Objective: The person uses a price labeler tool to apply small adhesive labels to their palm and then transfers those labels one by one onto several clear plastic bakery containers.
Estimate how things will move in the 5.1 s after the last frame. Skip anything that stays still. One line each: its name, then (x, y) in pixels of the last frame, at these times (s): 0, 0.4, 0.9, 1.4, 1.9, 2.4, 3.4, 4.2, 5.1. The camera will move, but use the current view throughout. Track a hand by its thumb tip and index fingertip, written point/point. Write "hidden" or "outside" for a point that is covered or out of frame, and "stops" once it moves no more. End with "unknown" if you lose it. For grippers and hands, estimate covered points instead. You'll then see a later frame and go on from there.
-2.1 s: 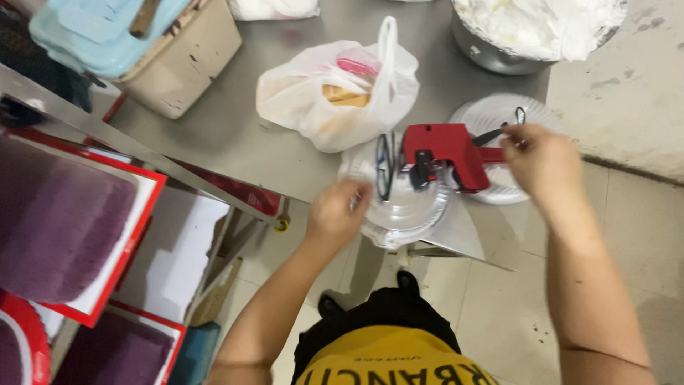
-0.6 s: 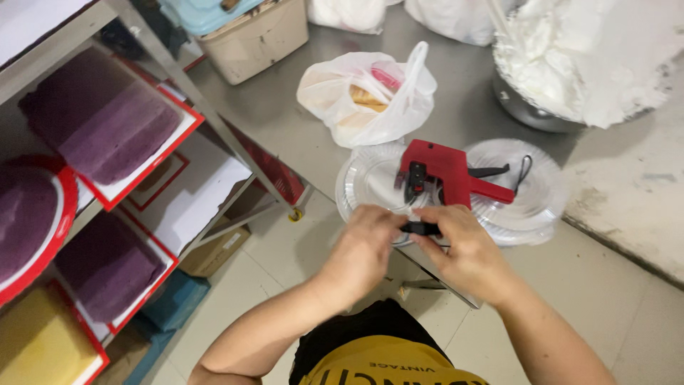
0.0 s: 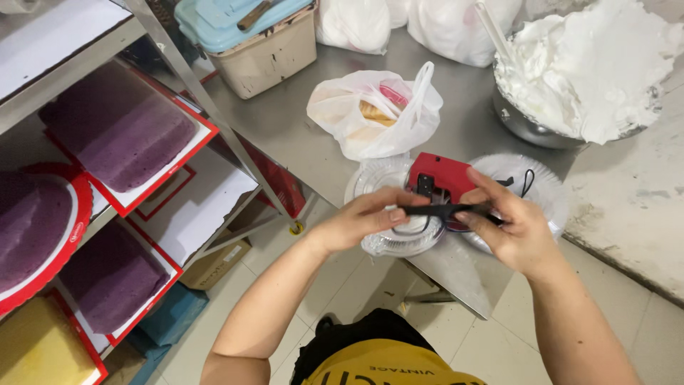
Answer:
red price labeler gun: (444, 182) (444, 182) (444, 182) (444, 182) (444, 182) (442, 194) (407, 222) (392, 229) (401, 234)
dark blue-framed eyeglasses: (438, 211) (416, 212) (456, 297) hidden hidden hidden hidden hidden hidden
left hand: (403, 217)/(422, 206) (361, 208)/(376, 196) (348, 321)/(361, 314) (385, 333)/(394, 322) (396, 319)/(408, 303) (390, 213)/(398, 195) (412, 163)/(411, 154) (399, 173)/(398, 159) (412, 176)/(411, 162)
right hand: (464, 221)/(470, 175) (484, 218)/(498, 173) (521, 308)/(531, 291) (524, 319)/(550, 291) (501, 288)/(507, 239) (477, 223)/(472, 189) (388, 261)/(393, 255) (417, 210)/(415, 201) (431, 217)/(430, 206)

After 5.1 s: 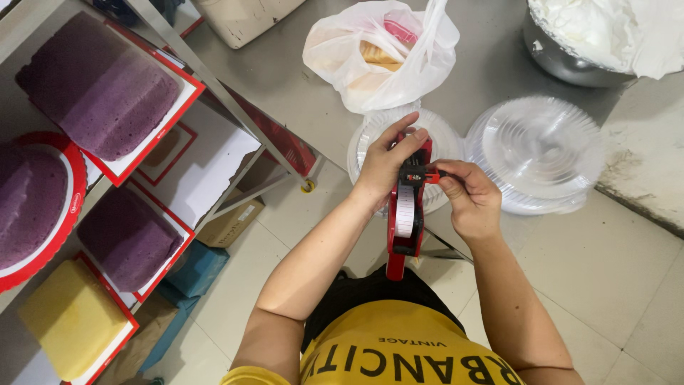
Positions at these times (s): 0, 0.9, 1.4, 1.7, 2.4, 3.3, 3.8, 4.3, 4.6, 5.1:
red price labeler gun: (407, 201) (406, 202) (407, 214) (453, 235) (522, 118) stops
left hand: (420, 134)/(420, 116) (419, 136)/(417, 118) (393, 154)/(385, 129) (435, 190)/(432, 160) (431, 321)/(429, 318) (202, 150)/(268, 93) (179, 164)/(250, 101) (139, 194)/(209, 124) (133, 197)/(205, 126) (78, 211)/(174, 132)
right hand: (442, 179)/(441, 168) (440, 182)/(441, 172) (426, 230)/(449, 188) (448, 272)/(475, 224) (522, 166)/(563, 115) (484, 178)/(536, 140) (330, 220)/(329, 163) (312, 219)/(293, 172) (302, 222)/(282, 174) (258, 196)/(211, 150)

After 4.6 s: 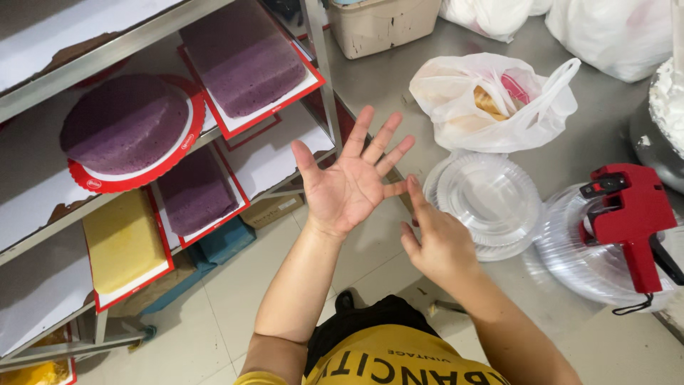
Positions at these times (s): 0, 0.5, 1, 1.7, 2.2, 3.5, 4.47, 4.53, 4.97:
red price labeler gun: (632, 212) (632, 212) (632, 212) outside (580, 310) (455, 295) (434, 282) (433, 293) (454, 318)
stack of clear plastic clamshell containers: (543, 222) (543, 222) (543, 222) (556, 247) (570, 235) stops
small white price label: hidden hidden hidden hidden hidden (494, 157) (506, 159) (498, 150) (497, 121)
left hand: (289, 146)/(371, 108) (252, 141)/(337, 105) (371, 174)/(376, 148) (479, 309)/(506, 275) (581, 223)/(594, 235) (414, 119)/(481, 142) (472, 147)/(490, 146) (467, 139)/(491, 143) (432, 106)/(485, 111)
right hand: (402, 226)/(413, 174) (381, 186)/(371, 131) (556, 220)/(608, 188) (663, 343)/(650, 310) (533, 309)/(533, 304) (420, 299)/(433, 289) (406, 299)/(416, 284) (404, 301)/(414, 286) (412, 311)/(426, 294)

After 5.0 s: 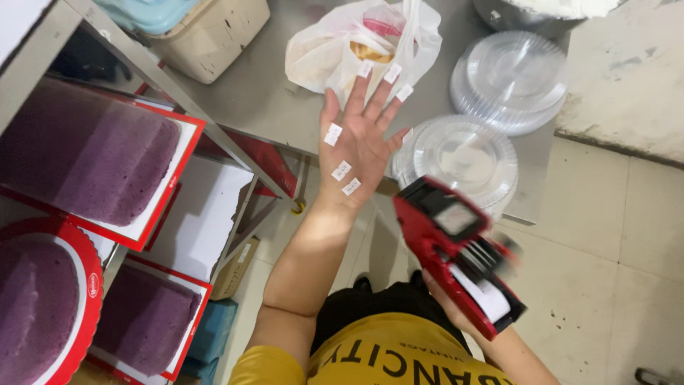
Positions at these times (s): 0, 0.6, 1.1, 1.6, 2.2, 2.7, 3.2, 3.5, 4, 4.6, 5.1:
red price labeler gun: (460, 255) (440, 234) (507, 185) (470, 224) (476, 204) (456, 217) (476, 164) (399, 149) (287, 105) (289, 111) (289, 111)
small white price label: (392, 73) (411, 60) (428, 97) (440, 105) (420, 106) (389, 90) (361, 75) (264, 123) (197, 164) (413, 157) (425, 152)
left hand: (329, 94)/(374, 69) (299, 97)/(384, 56) (348, 116)/(422, 106) (358, 136)/(431, 121) (395, 127)/(414, 103) (417, 100)/(368, 53) (318, 96)/(349, 79) (230, 157)/(262, 130) (169, 199)/(211, 171) (350, 159)/(377, 153) (394, 126)/(427, 128)
right hand: (426, 276)/(426, 253) (435, 259)/(422, 247) (495, 243)/(469, 237) (456, 253)/(452, 238) (456, 243)/(458, 228) (449, 248)/(454, 217) (483, 211)/(454, 212) (407, 188)/(390, 193) (303, 133)/(316, 102) (391, 165)/(394, 162) (459, 178)/(475, 175)

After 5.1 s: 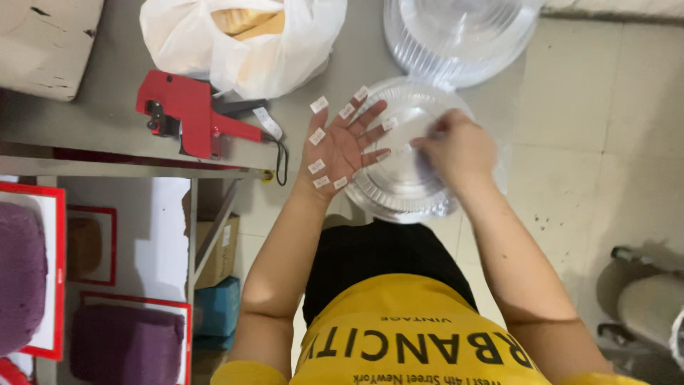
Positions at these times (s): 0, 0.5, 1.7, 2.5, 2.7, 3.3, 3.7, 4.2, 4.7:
red price labeler gun: (188, 113) (192, 115) (329, 193) (309, 188) (319, 190) (297, 202) (277, 201) (306, 216) (326, 220)
small white price label: (388, 158) (419, 147) stops
left hand: (322, 107)/(367, 96) (95, 189)/(119, 143) (433, 37)/(464, 19) (404, 74)/(429, 66) (379, 62)/(409, 52) (354, 15)/(394, 10) (420, 9)/(461, 21) (466, 38)/(513, 52) (533, 150)/(547, 174)
right hand: (423, 144)/(442, 133) (260, 153)/(249, 122) (345, 265)/(344, 224) (279, 209)/(302, 164) (286, 190)/(311, 142) (270, 172)/(307, 122) (281, 153)/(300, 121) (339, 208)/(343, 187) (369, 216)/(371, 208)

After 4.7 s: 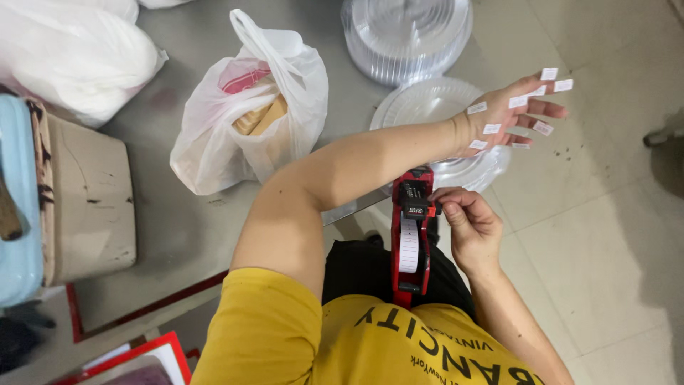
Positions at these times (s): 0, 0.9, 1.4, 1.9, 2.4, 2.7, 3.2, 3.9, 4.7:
red price labeler gun: (413, 230) (486, 232) (514, 236) (519, 238) (518, 238) (522, 239) (524, 240) (515, 241) (248, 237)
left hand: (540, 78)/(563, 90) (657, 92)/(665, 109) outside outside outside outside outside outside (39, 211)/(71, 149)
right hand: (444, 207)/(442, 199) (521, 220)/(521, 206) (557, 223)/(552, 211) (566, 224)/(554, 213) (566, 222)/(553, 214) (572, 219)/(557, 218) (581, 213)/(559, 210) (541, 272)/(559, 234) (271, 256)/(266, 214)

